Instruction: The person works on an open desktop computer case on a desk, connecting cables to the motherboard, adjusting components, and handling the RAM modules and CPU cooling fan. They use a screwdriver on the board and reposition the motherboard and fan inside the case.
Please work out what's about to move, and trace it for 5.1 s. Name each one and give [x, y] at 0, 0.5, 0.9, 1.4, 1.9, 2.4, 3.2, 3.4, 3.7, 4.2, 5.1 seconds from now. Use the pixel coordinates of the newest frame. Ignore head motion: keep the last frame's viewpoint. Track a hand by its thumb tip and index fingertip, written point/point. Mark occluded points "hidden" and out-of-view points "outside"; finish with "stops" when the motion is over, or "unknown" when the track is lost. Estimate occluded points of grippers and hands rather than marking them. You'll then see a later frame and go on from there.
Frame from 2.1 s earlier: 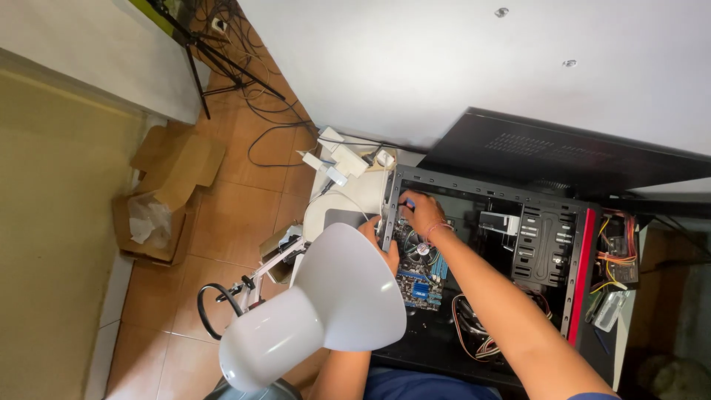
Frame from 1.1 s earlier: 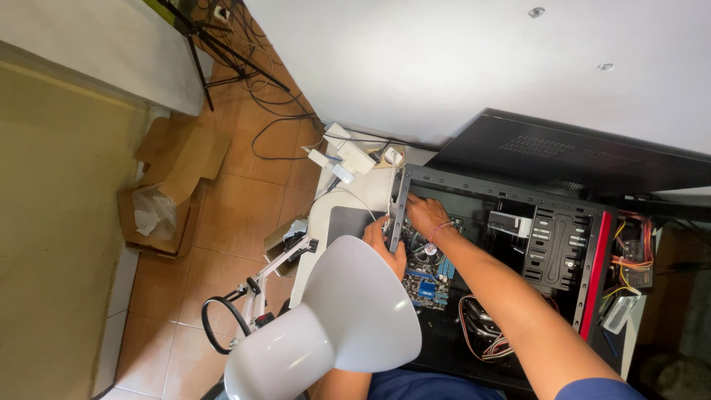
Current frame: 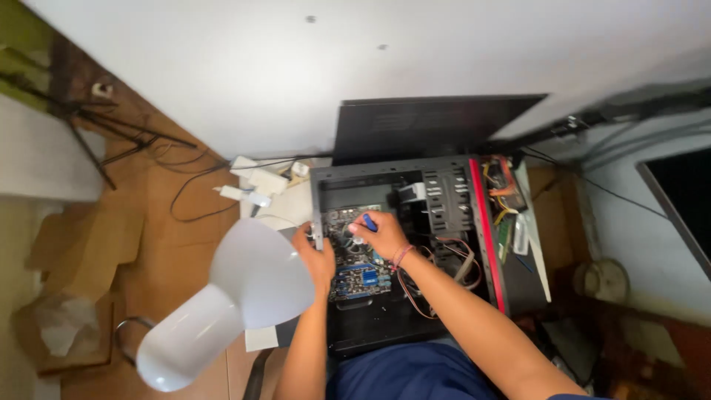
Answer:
blue-handled screwdriver: [368, 222] [460, 250] [527, 260] [525, 255] [523, 251] [537, 261] [527, 254] [531, 247] [537, 247] [515, 250] [502, 242]
black computer case with red trim: [405, 253] [405, 253] [405, 253] [405, 253] [405, 253] [405, 253] [405, 253] [405, 253] [405, 253] [405, 253] [420, 234]
left hand: [324, 237]/[309, 223] [339, 236]/[321, 220] [349, 236]/[328, 219] [425, 281]/[416, 270] [431, 284]/[424, 273] [432, 285]/[423, 276] [428, 286]/[418, 277] [427, 288]/[417, 278] [427, 288]/[417, 280] [427, 290]/[416, 283] [364, 255]/[355, 238]
right hand: [352, 227]/[355, 228] [444, 251]/[440, 247] [512, 257]/[508, 258] [515, 250]/[517, 257] [512, 248]/[517, 253] [519, 258]/[525, 264] [515, 248]/[518, 252] [520, 241]/[519, 244] [530, 242]/[526, 244] [511, 253]/[512, 247] [497, 239]/[500, 240]

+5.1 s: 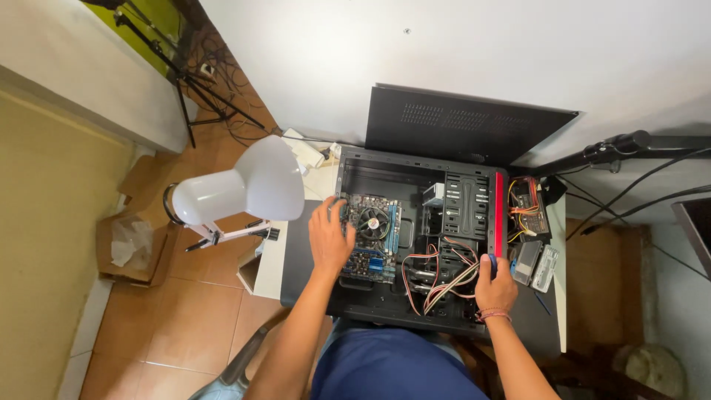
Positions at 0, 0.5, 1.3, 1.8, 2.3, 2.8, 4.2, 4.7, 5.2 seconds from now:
blue-handled screwdriver: [492, 263] [489, 257] [488, 253] [451, 219] [399, 208] [399, 215] [402, 194] stops
left hand: [350, 226]/[345, 206] [342, 212]/[327, 185] [343, 211]/[335, 180] [341, 192]/[330, 165] [341, 189]/[332, 165] [341, 192]/[332, 168] stops
right hand: [486, 258]/[491, 262] [486, 257]/[491, 261] [486, 255]/[490, 258] [451, 211]/[454, 211] [397, 216]/[398, 198] [392, 235]/[396, 203] [396, 196]/[402, 198] stops

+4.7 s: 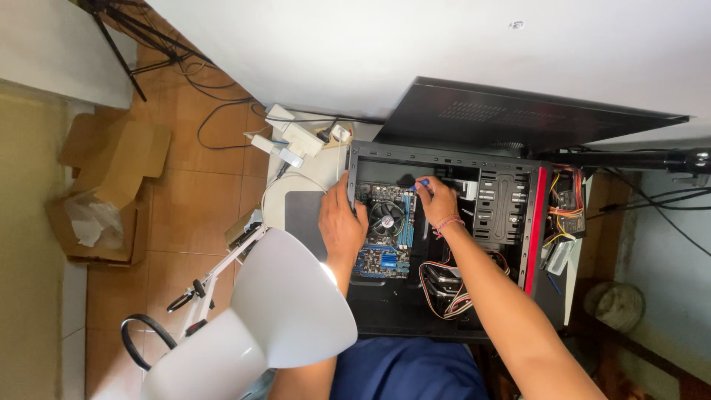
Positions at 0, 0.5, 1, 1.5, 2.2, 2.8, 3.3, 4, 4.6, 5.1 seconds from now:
right hand: [417, 184]/[419, 180] [419, 186]/[421, 181] [422, 185]/[422, 182] [423, 184]/[424, 181] [420, 186]/[422, 180] [412, 191]/[409, 186] [414, 185]/[423, 185] [434, 194]/[424, 184] [419, 186]/[426, 192] [426, 189]/[416, 183]

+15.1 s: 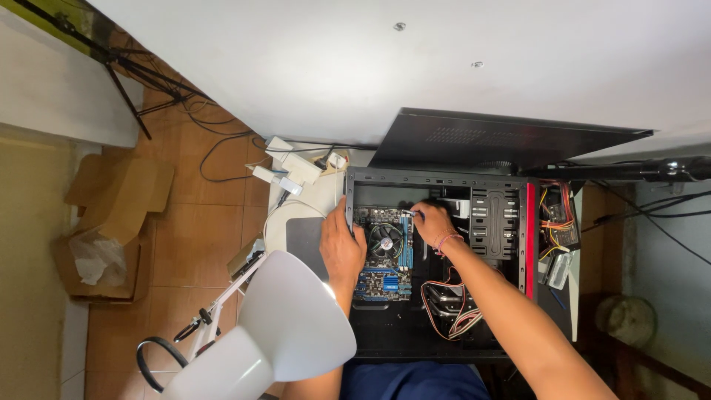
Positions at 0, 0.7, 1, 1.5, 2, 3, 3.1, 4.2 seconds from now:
blue-handled screwdriver: [417, 214] [412, 249] [415, 275] [428, 311] [485, 323] [560, 291] [555, 290] [574, 281]
left hand: [355, 226]/[343, 198] [369, 244]/[361, 217] [403, 284]/[400, 260] [426, 313]/[425, 302] [477, 337]/[488, 314] [568, 334]/[566, 300] [563, 331]/[560, 298] [345, 297]/[333, 288]
right hand: [416, 215]/[413, 211] [422, 254]/[413, 247] [424, 282]/[415, 272] [435, 313]/[428, 304] [470, 318]/[464, 316] [542, 287]/[541, 287] [539, 287]/[537, 287] [564, 275]/[577, 268]

